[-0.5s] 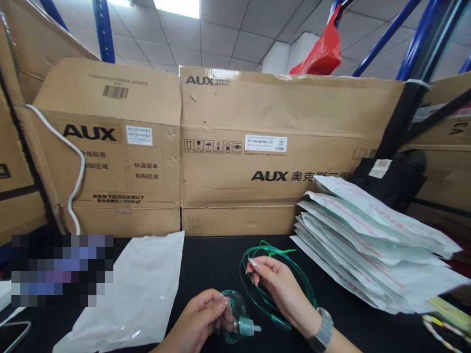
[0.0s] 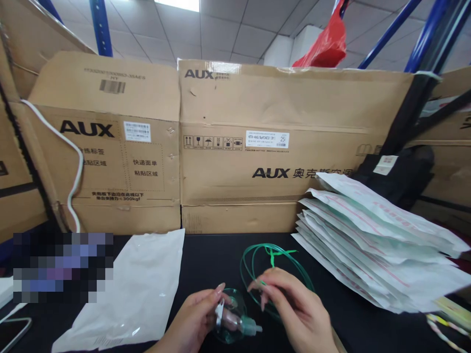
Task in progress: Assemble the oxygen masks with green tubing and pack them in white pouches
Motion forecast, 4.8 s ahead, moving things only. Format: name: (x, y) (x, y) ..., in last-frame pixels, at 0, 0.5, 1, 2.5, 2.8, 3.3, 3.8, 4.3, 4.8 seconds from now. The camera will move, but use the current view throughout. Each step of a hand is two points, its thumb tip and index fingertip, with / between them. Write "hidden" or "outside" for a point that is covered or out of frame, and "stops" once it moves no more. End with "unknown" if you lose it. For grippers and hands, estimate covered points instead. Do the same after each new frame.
clear green oxygen mask: (232, 317) (226, 292) (238, 314) (237, 323) (237, 321) (236, 322) (225, 305) (229, 310) (234, 317)
green elastic strap: (273, 258) (280, 280) (281, 273) stops
left hand: (225, 284)/(234, 303) (218, 286)/(226, 280) (230, 301)/(235, 302) (226, 304)/(238, 300) (225, 304)/(236, 302) (227, 304)/(238, 304) (218, 286)/(224, 276) (220, 285)/(230, 284) (228, 302)/(235, 295)
right hand: (264, 288)/(257, 286) (229, 321)/(228, 322) (241, 291)/(242, 301) (239, 306)/(248, 320) (241, 302)/(249, 320) (245, 301)/(247, 321) (239, 303)/(237, 312) (246, 287)/(243, 295) (245, 302)/(243, 312)

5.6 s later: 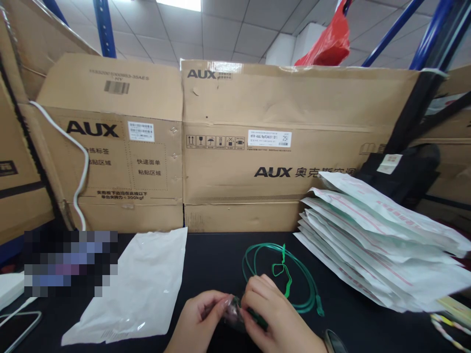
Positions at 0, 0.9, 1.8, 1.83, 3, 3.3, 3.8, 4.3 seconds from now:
clear green oxygen mask: (235, 315) (232, 316) (234, 320) (234, 320) (242, 315) (242, 321) (253, 320) (227, 288)
green elastic strap: (283, 273) (283, 273) (284, 274) (284, 274) (284, 271) (284, 271) (261, 303) (227, 276)
left hand: (232, 299)/(237, 307) (230, 294)/(232, 312) (232, 301)/(234, 319) (232, 300)/(234, 318) (239, 318)/(224, 279) (239, 327)/(227, 280) (240, 327)/(236, 293) (224, 284)/(222, 278)
right hand: (247, 306)/(247, 321) (245, 309)/(248, 327) (246, 311)/(244, 326) (246, 311)/(244, 324) (241, 301)/(236, 291) (234, 304)/(240, 310) (255, 280)/(261, 290) (240, 286)/(236, 269)

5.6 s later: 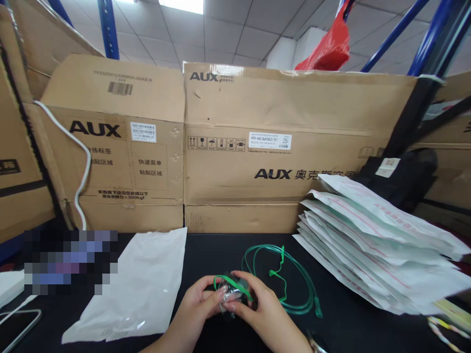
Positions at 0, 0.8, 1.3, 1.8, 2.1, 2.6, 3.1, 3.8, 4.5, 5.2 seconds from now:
clear green oxygen mask: (231, 295) (231, 294) (230, 296) (229, 299) (229, 300) (223, 296) (224, 296) (223, 294) (223, 288) (222, 290)
left hand: (229, 288)/(227, 283) (227, 283)/(227, 286) (228, 289)/(225, 283) (225, 284)/(218, 275) (220, 277)/(220, 275) (221, 283)/(212, 268) (220, 281)/(213, 267) (223, 291)/(212, 266) (220, 283)/(223, 278) (221, 285)/(225, 280)
right hand: (231, 304)/(233, 273) (231, 306)/(233, 272) (229, 311)/(233, 274) (228, 310)/(230, 275) (233, 300)/(232, 272) (242, 278)/(237, 263) (235, 293)/(231, 273) stops

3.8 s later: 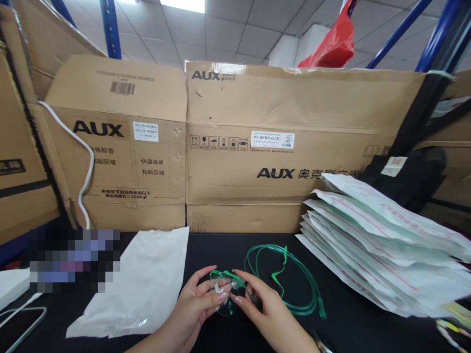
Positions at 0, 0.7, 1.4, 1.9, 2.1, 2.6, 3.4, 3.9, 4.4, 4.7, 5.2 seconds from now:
clear green oxygen mask: (226, 294) (225, 288) (225, 289) (226, 292) (225, 292) (224, 289) (225, 291) (224, 289) (224, 285) (224, 287) (239, 311)
green elastic strap: (235, 278) (235, 277) (236, 280) (237, 282) (236, 281) (235, 276) (236, 279) (239, 282) (270, 293) (250, 295) (256, 315)
left hand: (225, 291)/(215, 266) (223, 283)/(226, 278) (224, 284)/(228, 279) (226, 287)/(226, 289) (227, 290)/(225, 290) (223, 282)/(225, 277) (225, 285)/(227, 279) (224, 282)/(227, 276) (216, 271)/(220, 270) (208, 263)/(223, 273) (231, 281)/(236, 303)
right hand: (238, 296)/(234, 272) (239, 295)/(235, 268) (239, 295)/(234, 270) (239, 296)/(235, 270) (239, 298)/(234, 270) (238, 296)/(234, 268) (239, 295)/(235, 267) (247, 295)/(243, 261) (232, 345)/(215, 305) (236, 306)/(232, 292) (248, 301)/(234, 291)

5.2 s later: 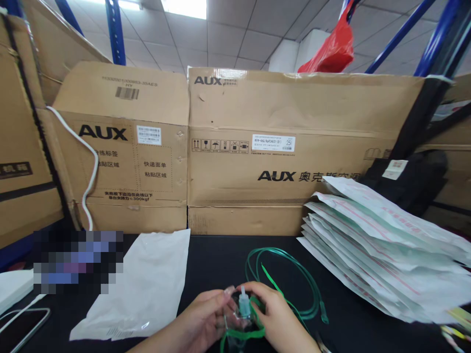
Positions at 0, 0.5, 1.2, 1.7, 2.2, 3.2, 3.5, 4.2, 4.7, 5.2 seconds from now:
clear green oxygen mask: (240, 314) (234, 300) (225, 320) (237, 309) (238, 317) (240, 312) (242, 319) (239, 330) stops
green elastic strap: (258, 319) (268, 289) (268, 303) (286, 320) (283, 327) (268, 290) (266, 295) (261, 300) stops
left hand: (232, 284)/(238, 306) (229, 291)/(224, 292) (222, 289)/(224, 290) (232, 298)/(235, 293) (235, 295)/(237, 303) (234, 296)/(234, 301) (233, 293)/(231, 305) (240, 295)/(229, 313) stops
right hand: (249, 304)/(235, 294) (289, 237)/(289, 231) (303, 245)/(303, 238) (271, 251)/(264, 253) (252, 279)/(248, 281) (246, 282)/(253, 290) (247, 292)/(247, 297) (246, 297)/(244, 305) stops

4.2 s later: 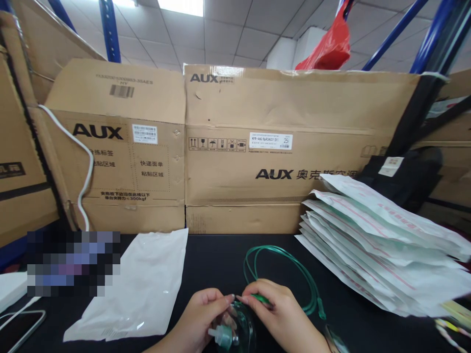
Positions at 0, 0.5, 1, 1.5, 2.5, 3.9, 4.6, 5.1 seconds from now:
green elastic strap: (259, 298) (259, 300) (258, 299) (258, 305) (254, 310) (254, 299) (258, 305) (260, 308)
right hand: (244, 295)/(242, 303) (245, 297)/(242, 304) (244, 296)/(243, 304) (245, 299)/(242, 305) (242, 308)/(241, 315) (245, 297)/(245, 307) (247, 306)/(242, 314) (244, 308)/(250, 317)

